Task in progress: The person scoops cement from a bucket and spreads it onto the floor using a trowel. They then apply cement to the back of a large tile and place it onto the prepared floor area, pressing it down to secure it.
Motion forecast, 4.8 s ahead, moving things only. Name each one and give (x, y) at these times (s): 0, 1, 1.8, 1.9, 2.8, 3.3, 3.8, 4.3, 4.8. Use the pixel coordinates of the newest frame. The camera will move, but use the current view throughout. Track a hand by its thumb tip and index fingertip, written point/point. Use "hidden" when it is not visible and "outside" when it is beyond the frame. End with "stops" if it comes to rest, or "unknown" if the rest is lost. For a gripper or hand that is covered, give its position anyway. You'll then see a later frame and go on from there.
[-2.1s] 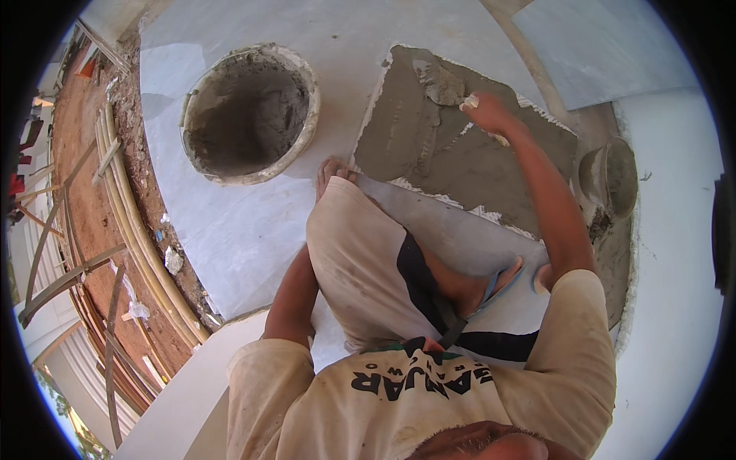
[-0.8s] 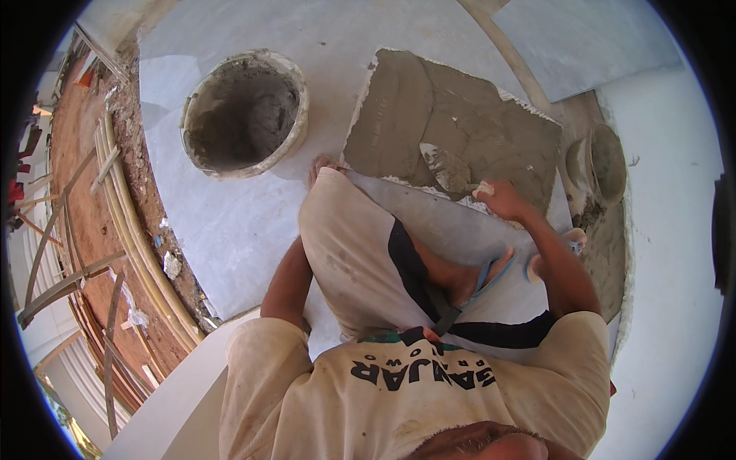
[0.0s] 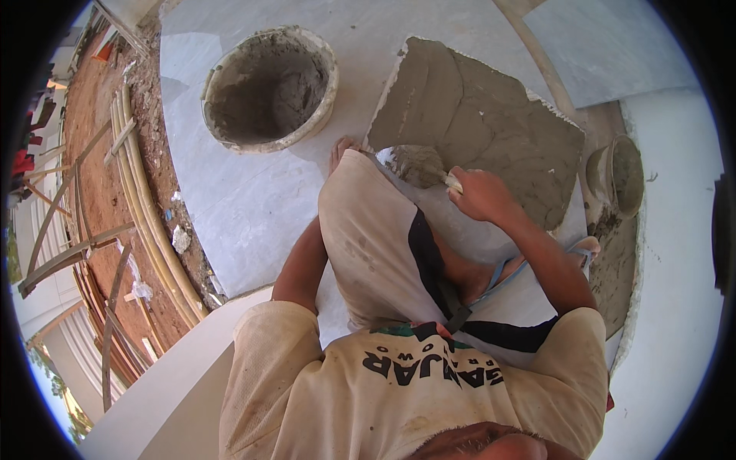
wooden-handled trowel: (435, 172) (507, 138) (314, 90) stops
large grey tile with cement-coated back: (478, 129) (478, 129) (478, 129) (478, 129) (478, 129) (478, 129) (484, 140) (484, 149) (500, 158)
left hand: (373, 160)/(363, 143) (368, 155)/(359, 141) (336, 227)/(316, 219) (333, 228)/(311, 221) (291, 224)/(276, 221) (346, 139)/(335, 140) (367, 125)/(358, 133) (350, 129)/(343, 147) (327, 118)/(320, 147)
right hand: (457, 192)/(462, 178) (532, 172)/(532, 168) (336, 67)/(338, 79) (416, 60)/(409, 66) (566, 171)/(562, 173) (567, 161)/(564, 162) (554, 213)/(551, 215) (562, 218)/(561, 220) (587, 226)/(579, 227)

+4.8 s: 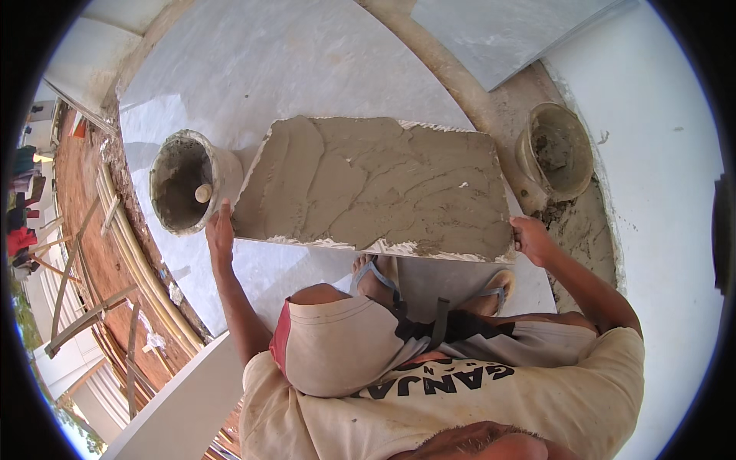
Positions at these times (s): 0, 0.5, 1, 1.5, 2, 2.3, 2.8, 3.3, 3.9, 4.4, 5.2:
large grey tile with cement-coated back: (374, 186) (371, 168) (377, 135) (384, 113) (377, 98) (379, 96) (427, 124) (564, 187) (600, 287) (591, 304) (580, 287)
left hand: (224, 199)/(231, 218) (187, 172)/(209, 182) (178, 156)/(196, 142) (201, 130)/(204, 119) (231, 109)/(234, 107) (252, 113)/(250, 110) (252, 117)/(253, 110) (361, 100)/(352, 117) (550, 174)/(528, 183) (568, 225)/(553, 229) (552, 212)/(539, 212)
right hand: (513, 219)/(506, 222) (534, 191)/(526, 192) (552, 159)/(540, 159) (531, 144)/(526, 140) (513, 133)/(515, 129) (508, 133)/(512, 130) (533, 160)/(536, 158) (613, 278)/(613, 279) (591, 344)/(585, 348) (580, 350)/(574, 356) (581, 333)/(575, 338)

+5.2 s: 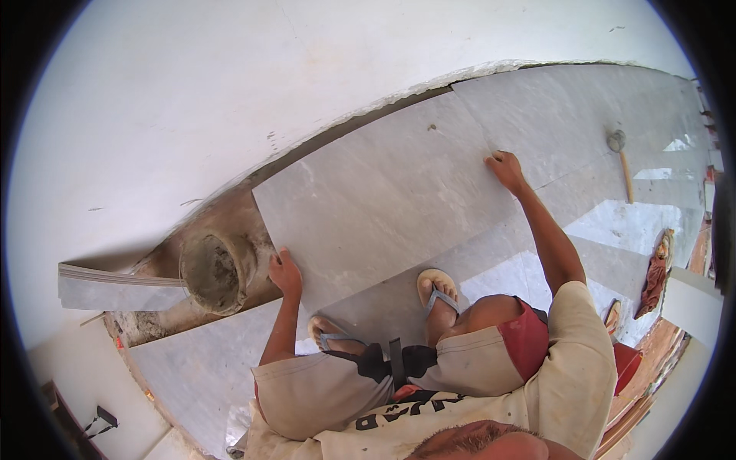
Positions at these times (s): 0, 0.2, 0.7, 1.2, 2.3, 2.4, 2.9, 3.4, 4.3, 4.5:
large grey tile with cement-coated back: (385, 198) (388, 193) (385, 187) (383, 188) (386, 188) (384, 187) (389, 192) (391, 192) (388, 184) (388, 183)
left hand: (283, 249)/(286, 262) (286, 244)/(288, 257) (284, 237)/(286, 248) (282, 233)/(285, 245) (284, 225)/(279, 238) (285, 229)/(276, 240) (296, 228)/(279, 237) (301, 228)/(283, 235) stops
right hand: (489, 159)/(496, 166) (489, 155)/(499, 164) (484, 151)/(491, 157) (484, 151)/(492, 159) (490, 160)/(491, 159) (487, 160)/(489, 157) (493, 171)/(496, 169) (499, 182)/(502, 178) (503, 178)/(506, 176) (503, 178)/(506, 175)

